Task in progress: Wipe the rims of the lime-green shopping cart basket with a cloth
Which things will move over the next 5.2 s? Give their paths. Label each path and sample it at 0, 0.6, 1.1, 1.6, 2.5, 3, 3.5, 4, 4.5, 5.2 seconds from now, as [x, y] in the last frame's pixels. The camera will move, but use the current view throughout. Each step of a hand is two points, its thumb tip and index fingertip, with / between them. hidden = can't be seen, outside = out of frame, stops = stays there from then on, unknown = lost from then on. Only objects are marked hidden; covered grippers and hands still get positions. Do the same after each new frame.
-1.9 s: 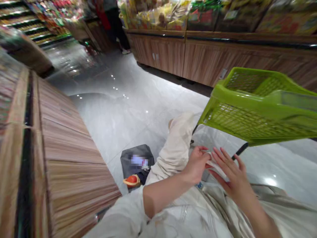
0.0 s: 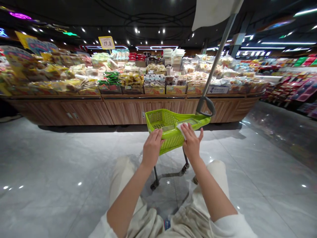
small white cloth: [182, 128] [168, 133] [166, 133] [178, 129] [178, 130] [166, 133] [165, 134] [170, 132] [174, 131] [165, 135]
right hand: [183, 141]/[176, 126] [175, 143]/[166, 130] [176, 142]/[165, 130] [181, 141]/[173, 126] [184, 140]/[175, 126] [174, 143]/[165, 131] [170, 146]/[161, 132] [174, 144]/[166, 129] [178, 143]/[169, 128] [169, 146]/[161, 134]

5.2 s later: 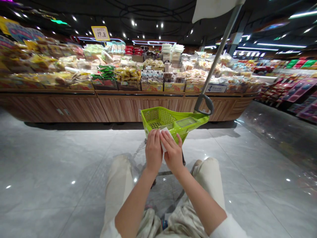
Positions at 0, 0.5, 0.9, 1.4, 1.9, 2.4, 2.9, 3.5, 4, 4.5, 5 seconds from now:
small white cloth: [164, 135] [165, 136] [178, 132] [180, 129] [177, 130] [179, 130] [172, 133] [180, 130] stops
left hand: [160, 139]/[161, 129] [160, 139]/[161, 128] [159, 140]/[161, 129] [158, 141]/[161, 128] [160, 148]/[163, 132] [159, 148]/[162, 133] [165, 148]/[161, 132] [163, 149]/[161, 133] [163, 149]/[161, 133] unknown
right hand: [168, 147]/[160, 133] [169, 147]/[163, 133] [182, 144]/[176, 128] [184, 142]/[177, 126] [183, 142]/[175, 127] [184, 141]/[177, 126] [179, 143]/[169, 130] [183, 142]/[177, 126] stops

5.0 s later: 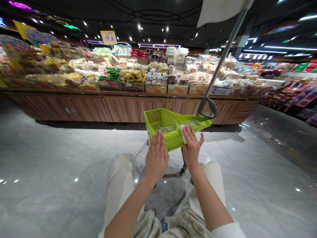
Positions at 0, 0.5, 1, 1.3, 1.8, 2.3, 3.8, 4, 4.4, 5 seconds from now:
lime-green shopping cart: [171, 128] [171, 128] [171, 128] [170, 127] [170, 127] [171, 127] [166, 132] stops
small white cloth: [183, 132] [183, 133] [183, 132] [170, 137] [173, 135] [176, 135] [197, 129] [192, 132] [194, 133] [184, 137]
right hand: [186, 143]/[180, 127] [185, 145]/[180, 129] [186, 145]/[180, 128] [179, 148]/[169, 135] [182, 147]/[173, 132] [184, 146]/[176, 132] [203, 136]/[198, 123] [193, 144]/[190, 127] [193, 145]/[191, 128] [187, 148]/[183, 131]

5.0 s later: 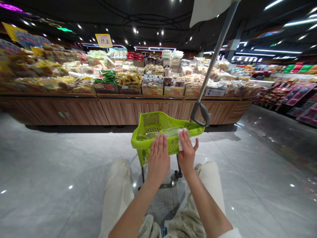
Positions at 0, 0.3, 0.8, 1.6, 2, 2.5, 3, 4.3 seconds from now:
small white cloth: [181, 138] [187, 136] [192, 135] [176, 138] [172, 139] [175, 138] [183, 138] [173, 140]
right hand: [184, 149]/[180, 132] [188, 148]/[185, 131] [189, 147]/[189, 130] [182, 149]/[177, 134] [178, 150]/[171, 137] [181, 149]/[176, 134] [187, 149]/[183, 133] [178, 151]/[172, 139]

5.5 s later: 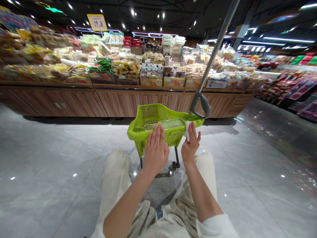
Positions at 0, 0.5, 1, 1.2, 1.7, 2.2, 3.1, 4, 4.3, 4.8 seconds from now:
small white cloth: [188, 129] [188, 129] [183, 130] [172, 131] [171, 131] [182, 129] [185, 128] [188, 127] [170, 129] [171, 129]
right hand: [187, 141]/[188, 124] [186, 140]/[187, 124] [182, 141]/[181, 125] [177, 142]/[174, 127] [176, 141]/[172, 127] [182, 140]/[180, 124] [185, 139]/[184, 123] [189, 138]/[187, 122] [172, 141]/[166, 129] [176, 140]/[170, 126]

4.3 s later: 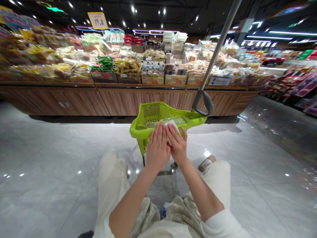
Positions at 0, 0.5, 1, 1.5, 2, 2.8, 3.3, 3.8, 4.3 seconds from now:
small white cloth: [172, 127] [173, 127] [174, 126] [179, 127] [175, 127] [193, 125] [189, 125] [186, 125] [175, 126]
right hand: [174, 139]/[168, 126] [178, 138]/[173, 124] [179, 138]/[174, 124] [182, 139]/[177, 124] [181, 139]/[175, 125] [193, 137]/[191, 120] [191, 136]/[188, 120] [188, 136]/[184, 120] [182, 138]/[174, 124]

